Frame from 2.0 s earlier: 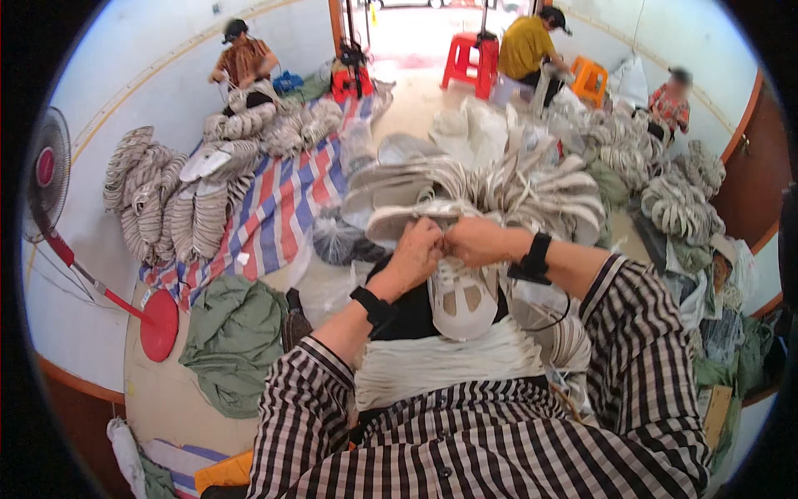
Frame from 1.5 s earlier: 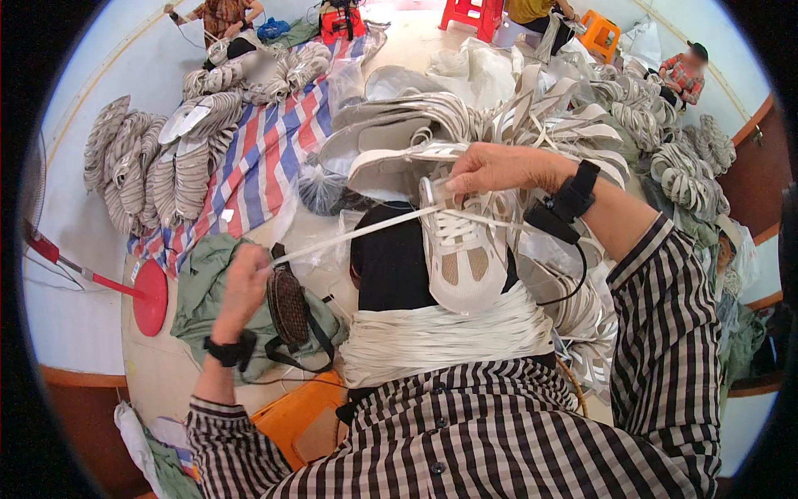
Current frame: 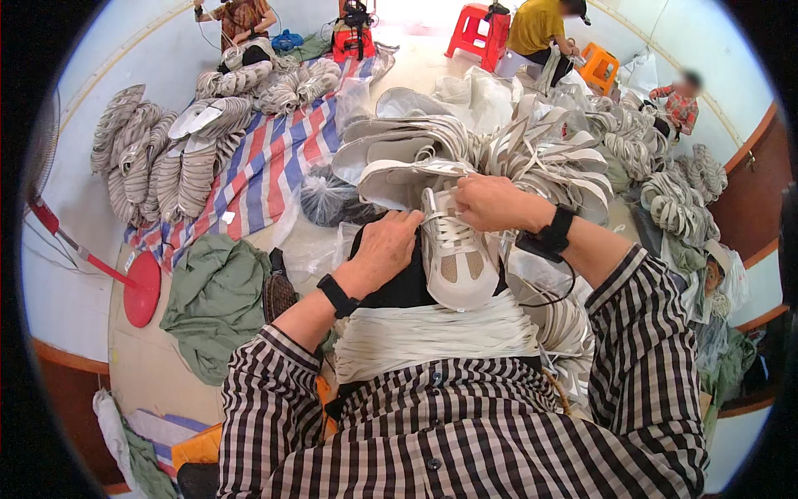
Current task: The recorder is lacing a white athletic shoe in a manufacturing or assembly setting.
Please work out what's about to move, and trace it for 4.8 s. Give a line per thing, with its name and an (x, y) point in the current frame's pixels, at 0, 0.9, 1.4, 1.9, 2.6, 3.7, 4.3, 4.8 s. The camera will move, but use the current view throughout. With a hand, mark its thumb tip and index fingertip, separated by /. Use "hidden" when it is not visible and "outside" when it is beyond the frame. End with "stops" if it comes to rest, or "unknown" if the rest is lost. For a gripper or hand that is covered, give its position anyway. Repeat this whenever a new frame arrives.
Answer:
white and beige sneaker upper: (459, 252) (459, 257) (457, 253) (459, 258) (459, 252) (472, 264) stops
flat white shoelace: (449, 225) (444, 227) (441, 230) (437, 228) (435, 225) (453, 218) (604, 202) (538, 285)
left hand: (410, 240)/(416, 221) (413, 237)/(408, 247) (388, 231)/(381, 241) (429, 277)/(427, 264) (434, 254)/(430, 259) (410, 240)/(414, 226) (560, 245)/(564, 247) (607, 188)/(591, 187)
right hand: (468, 213)/(469, 208) (462, 223)/(469, 224) (457, 206)/(459, 208) (455, 232)/(464, 225) (461, 224)/(450, 212) (540, 191)/(520, 188) unknown

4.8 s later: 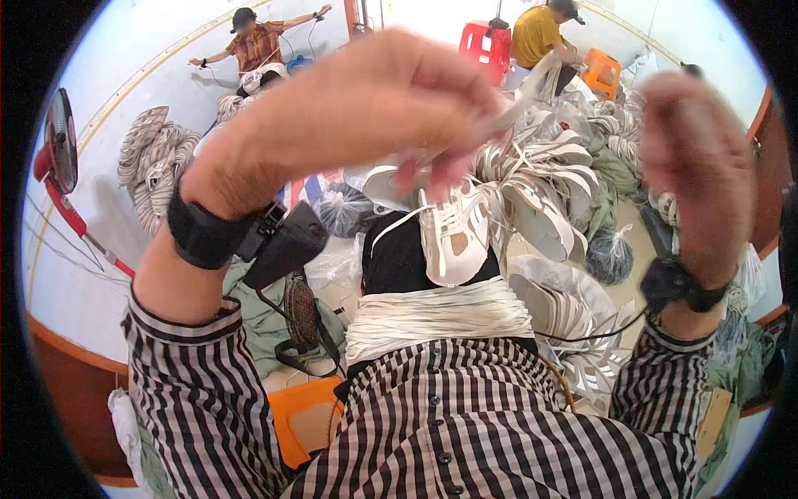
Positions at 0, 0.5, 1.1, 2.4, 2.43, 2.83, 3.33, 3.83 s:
flat white shoelace: (449, 215) (445, 207) (442, 218) (446, 236) (446, 237) (445, 235) (449, 235) (450, 229)
left hand: (480, 137)/(485, 144) (427, 236)/(437, 229) (431, 262)/(430, 271) (433, 215)/(430, 213) (434, 214)/(432, 212) (431, 208)/(427, 207) (441, 212)/(441, 218) (436, 213)/(439, 216)
right hand: (670, 89)/(628, 69) (417, 249)/(419, 248) (444, 256)/(440, 252) (451, 204)/(445, 190) (452, 204)/(445, 190) (452, 204)/(451, 197) (458, 208)/(457, 203) (469, 191)/(470, 188)

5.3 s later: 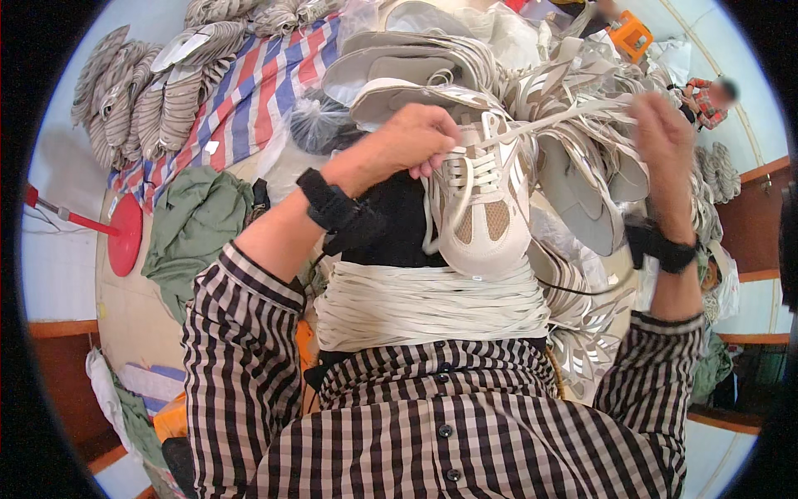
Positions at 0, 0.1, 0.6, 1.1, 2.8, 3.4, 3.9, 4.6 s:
left hand: (456, 142)/(456, 144) (451, 132)/(451, 135) (473, 132)/(478, 133) (415, 150)/(415, 146) (237, 180)/(240, 177) (156, 208)/(157, 208) (229, 176)/(232, 169) (426, 159)/(429, 161)
right hand: (636, 107)/(628, 107) (686, 128)/(677, 122) (777, 227)/(773, 221) (784, 238)/(780, 247) (712, 201)/(710, 197) (752, 259)/(752, 252) (537, 232)/(530, 227) (507, 154)/(508, 144)

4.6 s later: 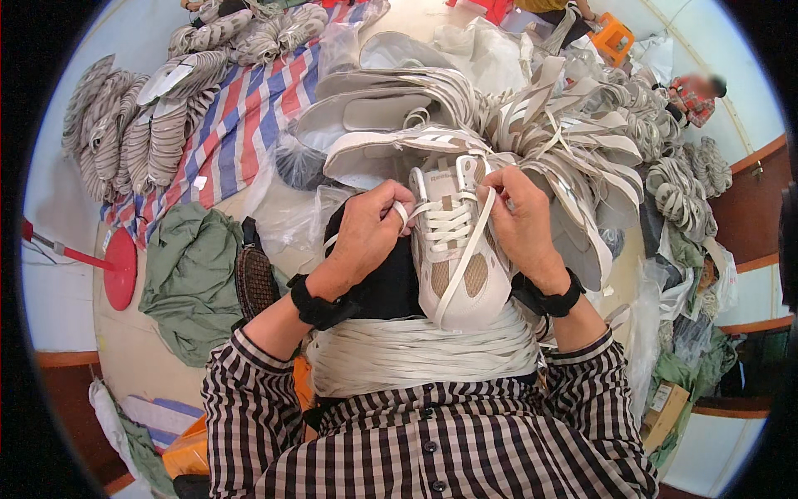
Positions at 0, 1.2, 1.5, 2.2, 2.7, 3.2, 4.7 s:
white and beige sneaker upper: (459, 249) (465, 256) (463, 256) (464, 260) (454, 265) stops
flat white shoelace: (449, 222) (456, 228) (457, 226) (452, 232) (443, 235) stops
left hand: (407, 204)/(409, 206) (417, 213)/(423, 210) (423, 206)/(423, 200) (412, 218)/(427, 203) (400, 222)/(403, 214) (396, 220)/(400, 212) (421, 209)/(416, 209)
right hand: (489, 194)/(489, 184) (486, 194)/(484, 189) (490, 198)/(486, 190) (471, 198)/(462, 187) (473, 220)/(462, 203) (481, 212)/(470, 200) (446, 185)/(453, 185)

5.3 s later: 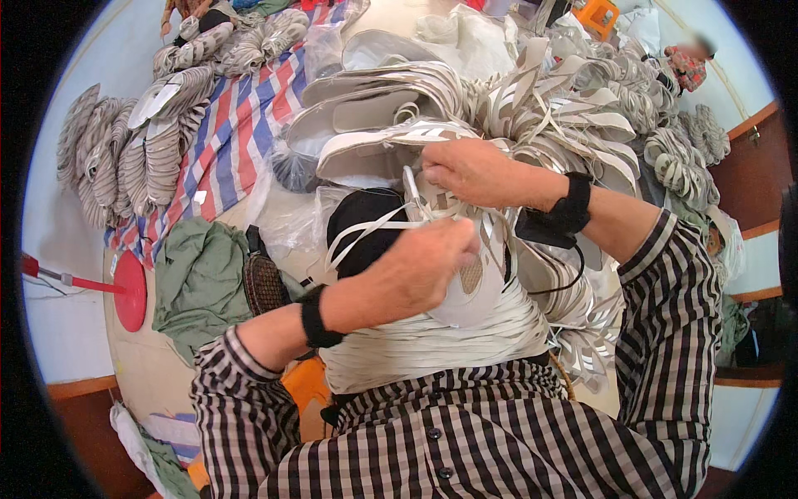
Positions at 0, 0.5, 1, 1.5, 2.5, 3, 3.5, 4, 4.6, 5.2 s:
flat white shoelace: (405, 222) (447, 215) (444, 217) (449, 224) (450, 214) (442, 215) (426, 397) (426, 282) (444, 199) (448, 199)
left hand: (465, 259)/(463, 252) (425, 173)/(434, 161) (441, 170)/(450, 168) (437, 170)/(448, 167) (412, 183)/(420, 173) (407, 228)/(411, 226) (456, 484)/(476, 471) unknown
right hand: (429, 174)/(439, 174) (484, 178)/(482, 172) (504, 294)/(498, 272) (512, 337)/(509, 328) (583, 218)/(580, 197) (436, 169)/(438, 163) (191, 356)/(178, 316) (472, 194)/(478, 186) (526, 148)/(523, 150) (503, 183)/(501, 176)

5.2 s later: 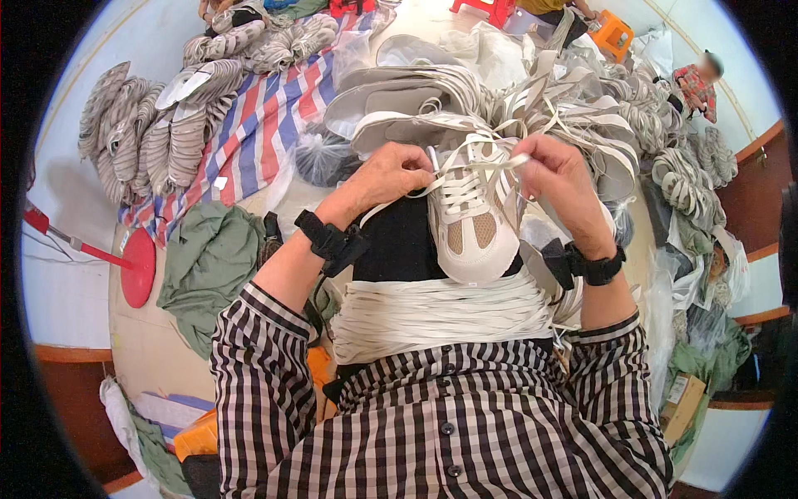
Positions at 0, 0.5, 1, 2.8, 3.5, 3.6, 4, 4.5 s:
left hand: (425, 178)/(426, 178) (423, 176)/(424, 175) (408, 163)/(406, 164) (422, 180)/(427, 170) (425, 175)/(435, 155) (427, 174)/(437, 155) (422, 172)/(426, 150) (422, 169)/(430, 159)
right hand: (514, 166)/(512, 161) (534, 142)/(541, 150) (548, 140)/(523, 154) (498, 125)/(494, 120) (566, 55)/(562, 51) (570, 55)/(568, 53) (595, 86)/(590, 76) (674, 86)/(668, 77)

